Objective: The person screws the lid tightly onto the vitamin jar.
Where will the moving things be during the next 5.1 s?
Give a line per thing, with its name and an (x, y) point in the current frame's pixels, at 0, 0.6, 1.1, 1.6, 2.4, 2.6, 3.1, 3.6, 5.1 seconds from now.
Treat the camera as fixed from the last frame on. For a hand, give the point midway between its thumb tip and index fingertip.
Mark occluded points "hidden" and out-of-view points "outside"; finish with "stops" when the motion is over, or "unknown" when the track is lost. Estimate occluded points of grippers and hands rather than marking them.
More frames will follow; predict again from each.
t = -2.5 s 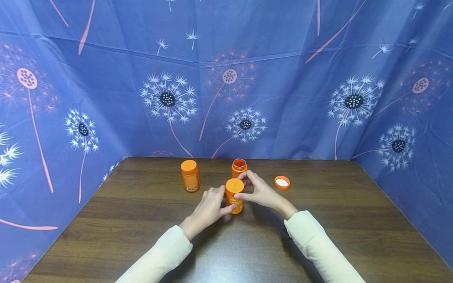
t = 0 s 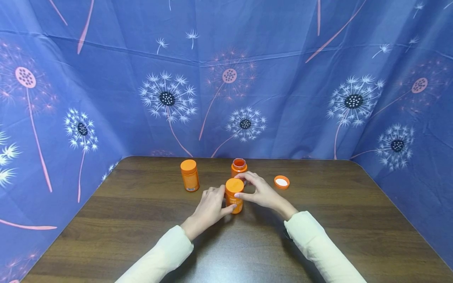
orange vitamin jar: (235, 200) (235, 201) (235, 201) (235, 200) (228, 195) (224, 193) (218, 187) (215, 185) hidden
orange jar lid: (234, 186) (235, 186) (235, 186) (235, 185) (227, 182) (223, 179) (216, 174) (213, 172) hidden
left hand: (236, 201) (236, 201) (237, 201) (238, 193) (230, 189) (226, 187) (218, 182) (216, 179) (231, 167)
right hand: (239, 189) (239, 188) (240, 189) (246, 183) (268, 173) (274, 173) (283, 177) (283, 181) (285, 182)

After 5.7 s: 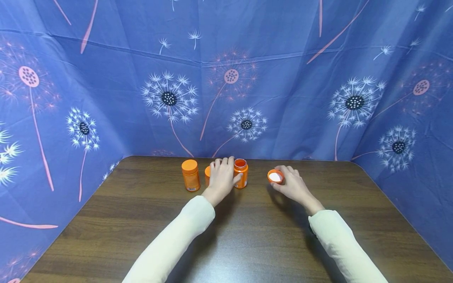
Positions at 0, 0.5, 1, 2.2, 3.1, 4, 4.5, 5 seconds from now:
orange vitamin jar: (241, 175) (242, 174) (242, 176) (243, 189) (241, 195) (238, 198) stops
orange jar lid: (275, 177) (272, 175) (269, 175) (263, 177) (258, 182) (254, 184) (252, 183) (250, 183)
left hand: (241, 167) (245, 167) (244, 170) (246, 182) (243, 191) (240, 194) (239, 197) (239, 200)
right hand: (279, 178) (274, 176) (271, 176) (266, 178) (261, 183) (257, 186) (255, 186) (253, 184)

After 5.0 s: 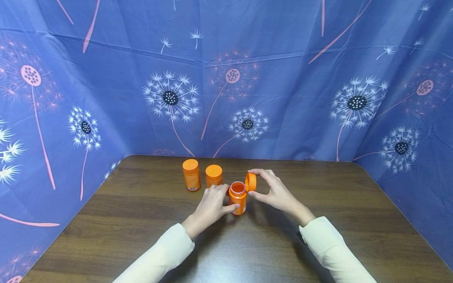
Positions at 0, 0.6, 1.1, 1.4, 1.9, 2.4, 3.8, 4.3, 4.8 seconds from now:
orange jar lid: (251, 182) (246, 183) (241, 184) (239, 186) stops
right hand: (254, 184) (251, 185) (246, 188) stops

